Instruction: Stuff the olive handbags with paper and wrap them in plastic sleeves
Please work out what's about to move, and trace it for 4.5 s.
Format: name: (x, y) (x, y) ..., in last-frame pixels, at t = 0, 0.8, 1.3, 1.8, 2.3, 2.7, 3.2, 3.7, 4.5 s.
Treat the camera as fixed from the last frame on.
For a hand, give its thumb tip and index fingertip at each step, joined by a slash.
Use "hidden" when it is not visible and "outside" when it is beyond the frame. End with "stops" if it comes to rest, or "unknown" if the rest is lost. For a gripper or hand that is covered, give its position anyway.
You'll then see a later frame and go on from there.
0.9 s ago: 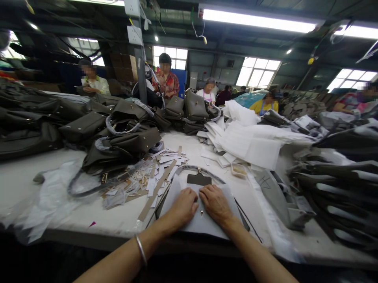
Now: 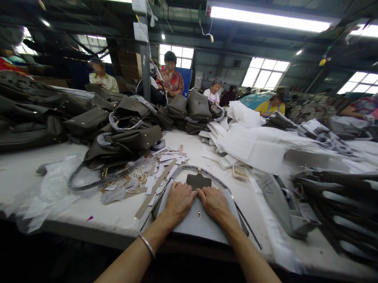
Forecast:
olive handbag: (199, 204) (201, 206) (200, 209) (200, 213) (200, 214) (197, 214) (197, 213) (198, 212) (194, 212)
left hand: (196, 192)/(191, 194) (190, 190)/(191, 192) (192, 200)/(201, 205) (195, 211)/(205, 221) (197, 215)/(201, 222) (197, 248)/(204, 221) (200, 249)/(205, 220) (203, 243)/(206, 219) (196, 233)/(203, 224)
right hand: (198, 190)/(202, 197) (216, 176)/(211, 174) (201, 189)/(206, 201) (199, 191)/(203, 201) (199, 191)/(202, 200) (199, 191)/(203, 199) (199, 190)/(202, 199) (198, 191)/(200, 196) (199, 215)/(196, 215)

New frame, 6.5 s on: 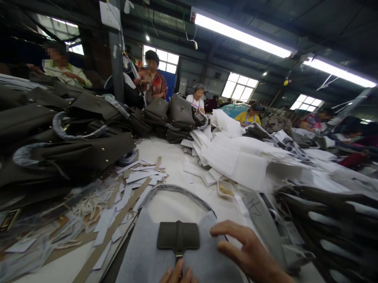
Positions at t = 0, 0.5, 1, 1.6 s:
folded white foam pad: (195, 169) (194, 168) (189, 154) outside
right hand: (216, 243)/(211, 235) (190, 175)/(193, 172) (198, 158)/(192, 151) outside/(183, 270)

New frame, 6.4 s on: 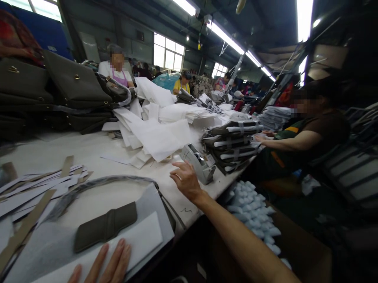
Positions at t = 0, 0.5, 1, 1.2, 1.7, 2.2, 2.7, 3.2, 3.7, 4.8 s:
olive handbag: (106, 244) (106, 244) (106, 244) (106, 244) (106, 244) (109, 251) (112, 247) (113, 247) (95, 245) (74, 251)
thin translucent tissue sheet: (103, 250) (103, 250) (103, 250) (103, 250) (103, 250) (106, 250) (111, 244) (112, 244) (73, 247) (47, 254)
folded white foam pad: (109, 258) (109, 258) (109, 258) (109, 258) (109, 258) (112, 252) (116, 249) (117, 248) (88, 237) (61, 245)
clear plastic strip: hidden hidden hidden hidden hidden (197, 192) (196, 195) (195, 192) (185, 201) (138, 254)
right hand: (172, 175)/(171, 175) (243, 222)/(246, 232) (227, 220)/(230, 228) (216, 212)/(217, 214) (204, 208)/(202, 202) (208, 204)/(210, 204) (200, 200)/(201, 199) (199, 197)/(199, 195) (179, 203)/(182, 206) (158, 193)/(158, 192)

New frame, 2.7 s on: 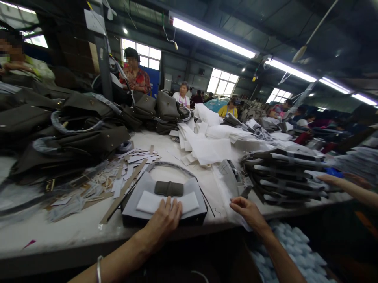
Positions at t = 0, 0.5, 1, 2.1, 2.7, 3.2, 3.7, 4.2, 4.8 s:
olive handbag: (168, 200) (168, 201) (166, 190) (162, 184) (160, 191) stops
thin translucent tissue sheet: (167, 199) (168, 199) (158, 185) (153, 179) (159, 190) (160, 195) stops
folded white foam pad: (168, 204) (169, 204) (163, 185) (157, 179) (160, 193) (160, 198) stops
clear plastic strip: (227, 198) (226, 197) (219, 194) (180, 214) (183, 214) (186, 214) (191, 229) (184, 223) hidden
left hand: (172, 215)/(181, 204) (173, 213)/(181, 203) (161, 198)/(173, 183) (158, 192)/(168, 176) (159, 205)/(170, 192) (159, 212)/(170, 199) stops
right hand: (230, 203)/(231, 205) (230, 203)/(230, 203) (214, 193)/(215, 199) (199, 183)/(197, 183) (197, 223)/(196, 210) (196, 197)/(196, 202) (172, 178)/(173, 177) (184, 167)/(184, 167) (188, 224)/(192, 210)

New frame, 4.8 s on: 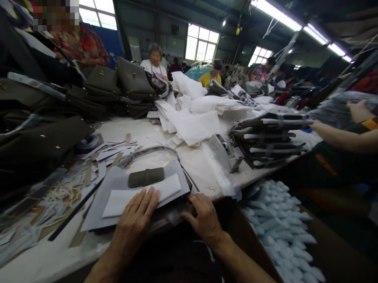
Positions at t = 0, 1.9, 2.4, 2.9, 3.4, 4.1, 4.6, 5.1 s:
folded white foam pad: (143, 197) (150, 190) (145, 194) stops
clear plastic strip: hidden (176, 221) (176, 221) (176, 221) (178, 221) (170, 184) (159, 162) (168, 160)
pale blue padding roll: hidden hidden (149, 214) (139, 217) stops
left hand: (145, 212)/(158, 194) (141, 205)/(158, 190) (148, 210)/(160, 193) (150, 208)/(159, 194) (152, 208)/(161, 193) (157, 204)/(162, 194) (152, 203)/(163, 192) (153, 204)/(162, 193)

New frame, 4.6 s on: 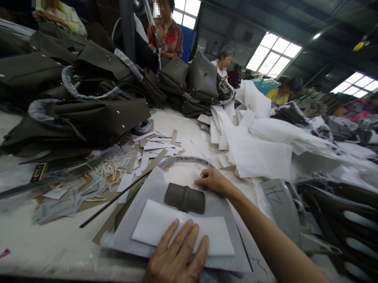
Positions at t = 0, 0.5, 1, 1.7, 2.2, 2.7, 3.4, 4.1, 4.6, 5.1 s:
clear plastic strip: (201, 179) (212, 182) (221, 197) (227, 189) (217, 216) (215, 243) (206, 230) (214, 251) (212, 259) outside
left hand: (196, 257)/(208, 241) (197, 261)/(208, 243) (196, 257)/(209, 242) (199, 257)/(210, 243) (199, 258)/(209, 244) (204, 266)/(213, 241) (199, 258)/(214, 242) (200, 257)/(213, 242) (200, 256)/(212, 242) (198, 256)/(218, 247)
right hand: (197, 183)/(203, 184) (208, 185)/(213, 185) (221, 203)/(215, 181) (225, 187)/(222, 190) (216, 223)/(210, 224) (218, 266)/(209, 253) (206, 195)/(198, 191) (241, 280)/(232, 275) outside outside

